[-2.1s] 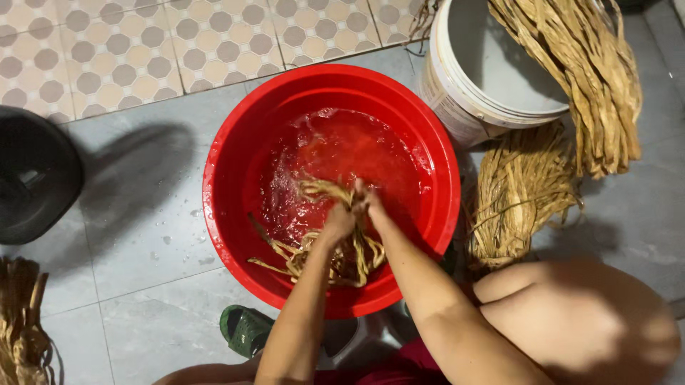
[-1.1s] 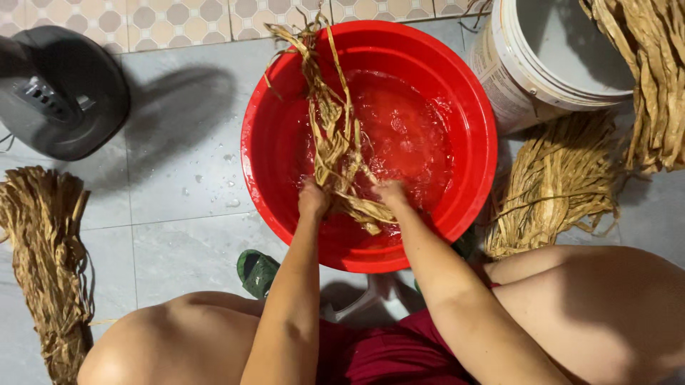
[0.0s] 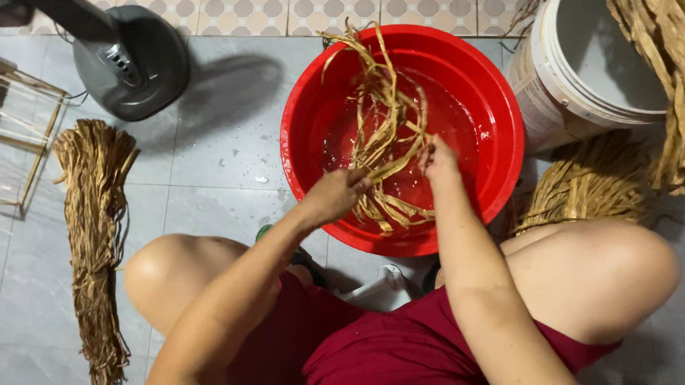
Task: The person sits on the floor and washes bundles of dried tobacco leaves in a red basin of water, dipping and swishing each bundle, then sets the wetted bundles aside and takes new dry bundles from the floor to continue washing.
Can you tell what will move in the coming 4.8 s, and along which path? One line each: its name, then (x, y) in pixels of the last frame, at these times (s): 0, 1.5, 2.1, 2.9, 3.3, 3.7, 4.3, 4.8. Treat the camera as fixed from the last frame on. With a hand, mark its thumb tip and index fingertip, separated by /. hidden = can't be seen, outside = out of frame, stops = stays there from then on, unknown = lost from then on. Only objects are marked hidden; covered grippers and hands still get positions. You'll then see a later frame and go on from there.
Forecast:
loose bundle of tobacco leaf strands: (382, 139) (384, 125) (382, 117) (377, 118) (373, 126) (364, 128) (373, 121) (377, 124)
left hand: (369, 181)/(367, 192) (350, 145)/(361, 146) (382, 163)/(375, 174) (317, 124)/(327, 132) (322, 128)/(325, 137) (350, 125)/(357, 117) (358, 142)/(359, 143) (343, 159)/(342, 157)
right hand: (431, 126)/(421, 133) (431, 130)/(432, 132) (381, 132)/(371, 139) (360, 158)/(368, 135) (366, 165)/(367, 166) (414, 96)/(409, 99) (474, 90)/(468, 90) (531, 90)/(521, 89)

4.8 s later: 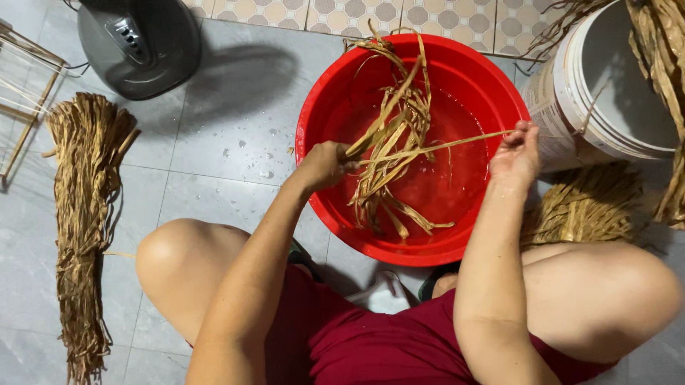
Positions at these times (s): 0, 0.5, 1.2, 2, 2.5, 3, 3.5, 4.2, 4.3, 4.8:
loose bundle of tobacco leaf strands: (394, 134) (388, 135) (390, 124) (394, 136) (386, 132) (380, 121) (393, 111) (402, 117) (401, 111) (409, 134)
left hand: (357, 165)/(356, 162) (351, 135)/(354, 141) (381, 143)/(379, 135) (400, 160)/(396, 166) (359, 115)/(360, 126) (334, 118)/(335, 115) (361, 121)/(360, 128) (394, 154)/(396, 140) (394, 152)/(398, 144) (425, 170)/(414, 162)
right hand: (549, 117)/(539, 114) (448, 131)/(444, 135) (404, 141)/(401, 143) (466, 150)/(461, 149) (378, 174)/(379, 183) (434, 143)/(430, 136) (437, 146)/(438, 146) (431, 123)/(427, 123) (420, 126)/(411, 129) (456, 125)/(441, 125)

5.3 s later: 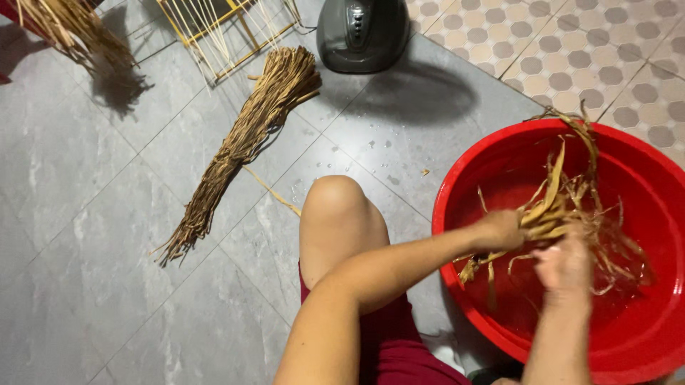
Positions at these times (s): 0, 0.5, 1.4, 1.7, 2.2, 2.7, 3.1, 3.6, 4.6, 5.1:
loose bundle of tobacco leaf strands: (551, 214) (557, 228) (552, 208) (556, 214) (544, 211) (535, 189) (533, 201) (537, 201) (530, 165) (489, 108)
left hand: (535, 234)/(531, 221) (536, 253)/(537, 255) (517, 232)/(511, 234) (521, 246)/(528, 229) (522, 228)/(519, 232) (524, 189)/(519, 190) (517, 214)/(504, 215) (521, 220)/(522, 215) (506, 164)/(505, 165) (490, 116)/(495, 116)
right hand: (572, 212)/(554, 209) (652, 272)/(630, 257) (552, 264)/(540, 261) (581, 227)/(563, 229) (632, 285)/(626, 280) (543, 238)/(543, 229) (538, 243)/(536, 244) (561, 238)/(557, 241) (668, 291)/(665, 288) (662, 289)/(646, 289)

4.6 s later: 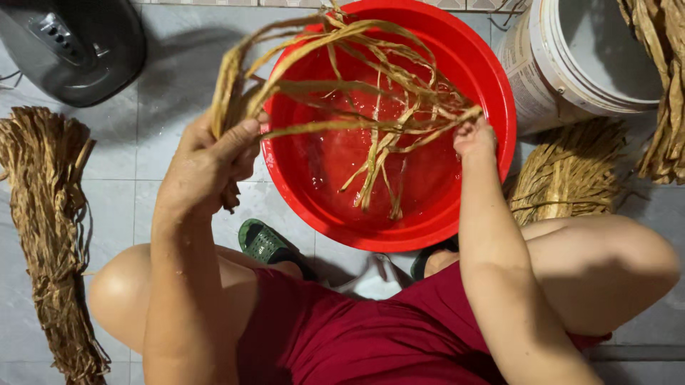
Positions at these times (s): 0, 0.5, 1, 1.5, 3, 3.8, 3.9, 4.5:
loose bundle of tobacco leaf strands: (310, 86) (225, 60) (120, 60) (259, 75) (343, 96) (239, 66) (252, 66) (303, 93)
left hand: (251, 121)/(258, 120) (166, 99)/(180, 92) (54, 84)/(73, 87) (281, 99)/(291, 99) (349, 145)/(349, 133) (246, 73)/(255, 71) (265, 73)/(273, 65) (323, 123)/(320, 135)
right hand: (480, 105)/(476, 106) (477, 106)/(468, 114) (460, 121)/(454, 126) (446, 128)/(424, 135) (363, 117)/(354, 131) (427, 97)/(413, 105) (373, 138)/(363, 139) (367, 146)/(361, 150)

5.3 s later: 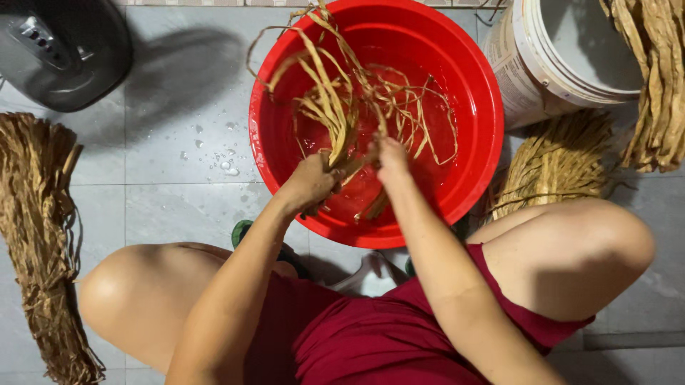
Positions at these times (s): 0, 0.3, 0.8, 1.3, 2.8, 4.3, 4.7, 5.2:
loose bundle of tobacco leaf strands: (337, 112) (297, 98) (285, 88) (217, 61) (227, 81) (232, 91) (261, 91) (322, 112)
left hand: (339, 171)/(339, 168) (298, 130)/(302, 135) (306, 120)/(308, 107) (249, 86)/(255, 79) (242, 114)/(251, 116) (245, 131)/(236, 154) (286, 121)/(285, 130) (347, 156)/(344, 155)
right hand: (378, 126)/(371, 125) (441, 98)/(425, 100) (365, 160)/(369, 160) (356, 153)/(349, 154) (442, 100)/(434, 112) (472, 97)/(461, 100) (388, 174)/(392, 176) (356, 127)/(354, 135)

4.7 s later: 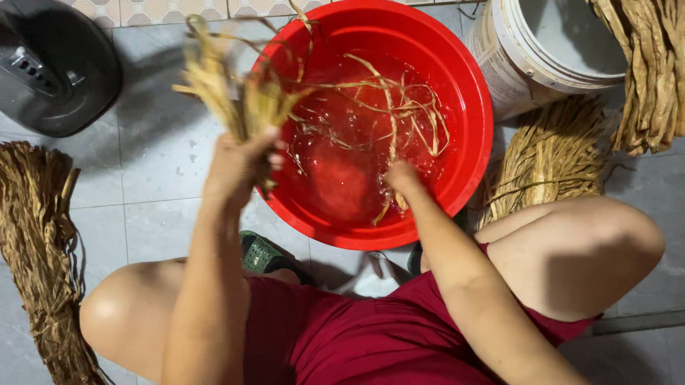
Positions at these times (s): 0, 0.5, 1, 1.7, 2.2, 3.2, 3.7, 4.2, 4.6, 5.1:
loose bundle of tobacco leaf strands: (246, 102) (311, 117) (324, 123) (245, 108) (260, 108) (302, 115) (319, 122) (198, 74) (125, 76) (281, 92)
left hand: (273, 129)/(273, 138) (339, 159)/(336, 158) (341, 174)/(339, 174) (267, 131)/(262, 132) (275, 121)/(279, 116) (318, 154)/(314, 151) (335, 165)/(329, 171) (208, 92)/(211, 100) (135, 82)/(153, 94) (307, 131)/(303, 119)
right hand: (382, 173)/(387, 175) (346, 129)/(345, 137) (394, 120)/(391, 125) (391, 151)/(388, 157) (406, 87)/(393, 97) (379, 112)/(379, 98) (348, 123)/(348, 135) (347, 153)/(349, 158) (384, 140)/(379, 140) (365, 120)/(367, 112)

